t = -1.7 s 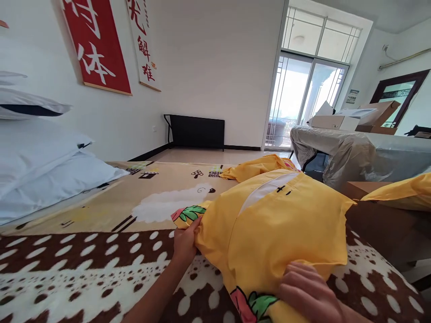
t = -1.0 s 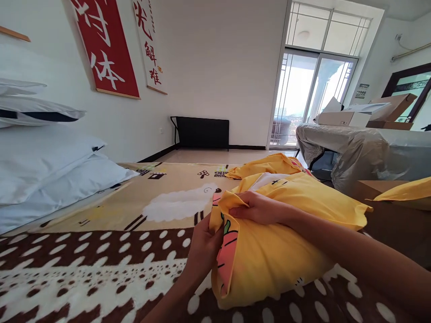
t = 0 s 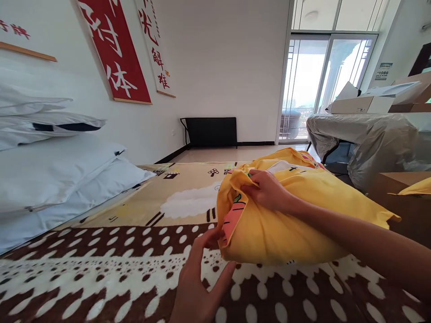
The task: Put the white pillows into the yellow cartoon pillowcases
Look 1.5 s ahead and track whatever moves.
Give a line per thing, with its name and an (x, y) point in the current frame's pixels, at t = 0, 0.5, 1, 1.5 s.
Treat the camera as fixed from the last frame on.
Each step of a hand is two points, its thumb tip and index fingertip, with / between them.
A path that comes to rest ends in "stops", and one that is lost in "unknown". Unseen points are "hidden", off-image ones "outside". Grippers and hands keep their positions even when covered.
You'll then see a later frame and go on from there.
yellow cartoon pillowcase: (290, 223) (302, 213) (301, 212) (293, 221)
left hand: (227, 259)/(219, 233) (247, 215)/(251, 200) (237, 205)/(246, 207) (213, 233)/(204, 247)
right hand: (242, 188)/(251, 197) (266, 158)/(270, 169) (272, 158)/(282, 169) (256, 180)/(265, 187)

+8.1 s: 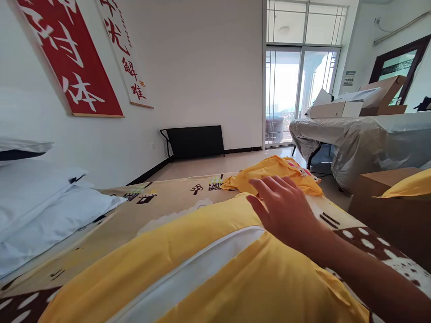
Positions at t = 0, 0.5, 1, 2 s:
yellow cartoon pillowcase: hidden (221, 266) (202, 233) (188, 245)
right hand: (251, 198)/(249, 190) (206, 230)/(206, 218) (246, 222)/(240, 219) (257, 212)/(249, 206)

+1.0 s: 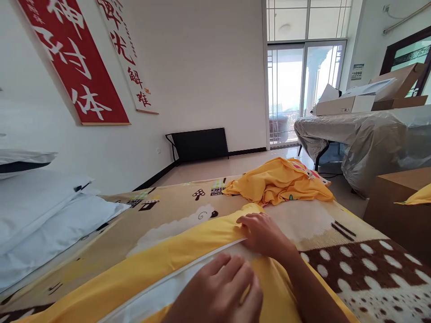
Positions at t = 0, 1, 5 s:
yellow cartoon pillowcase: (195, 251) (180, 264) (220, 292)
white pillow: (162, 293) (173, 297) hidden
left hand: (256, 288)/(257, 299) (265, 269)/(259, 255) unknown
right hand: (245, 237)/(239, 232) (259, 223)/(250, 216) (258, 216)/(252, 211)

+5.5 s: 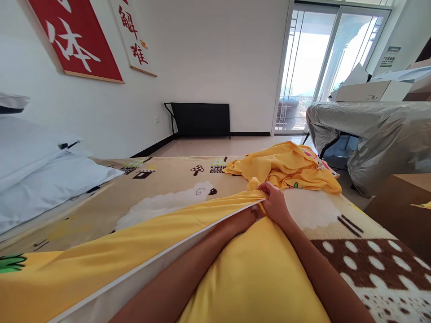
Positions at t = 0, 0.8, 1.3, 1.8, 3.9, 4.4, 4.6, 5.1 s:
yellow cartoon pillowcase: (215, 274) (219, 276) (218, 279) (216, 281) (216, 279) (216, 277) (216, 274) (194, 234)
white pillow: hidden (146, 276) (147, 278) (141, 280) hidden hidden hidden (165, 270)
right hand: (263, 201)/(259, 194) (263, 203)/(256, 197) (263, 202)/(258, 195) (260, 201)/(256, 198) (255, 203)/(252, 201) (251, 206)/(254, 210) (252, 207)/(255, 209) (269, 185)/(257, 194)

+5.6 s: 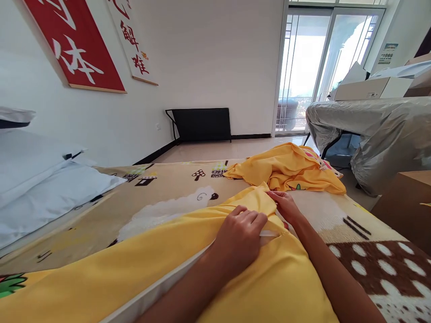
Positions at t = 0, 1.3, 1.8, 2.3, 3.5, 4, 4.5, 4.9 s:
yellow cartoon pillowcase: (195, 244) outside (118, 318) outside (157, 233) (185, 231) (186, 277) (173, 268)
white pillow: (162, 287) hidden outside hidden outside outside outside outside
left hand: (256, 226)/(262, 232) (105, 265)/(143, 215) unknown
right hand: (268, 193)/(265, 195) (325, 129)/(313, 147) (326, 110)/(317, 125) (298, 150)/(289, 163) (250, 259)/(244, 259) (246, 262)/(231, 262) (275, 234)/(258, 216) (269, 243)/(262, 236)

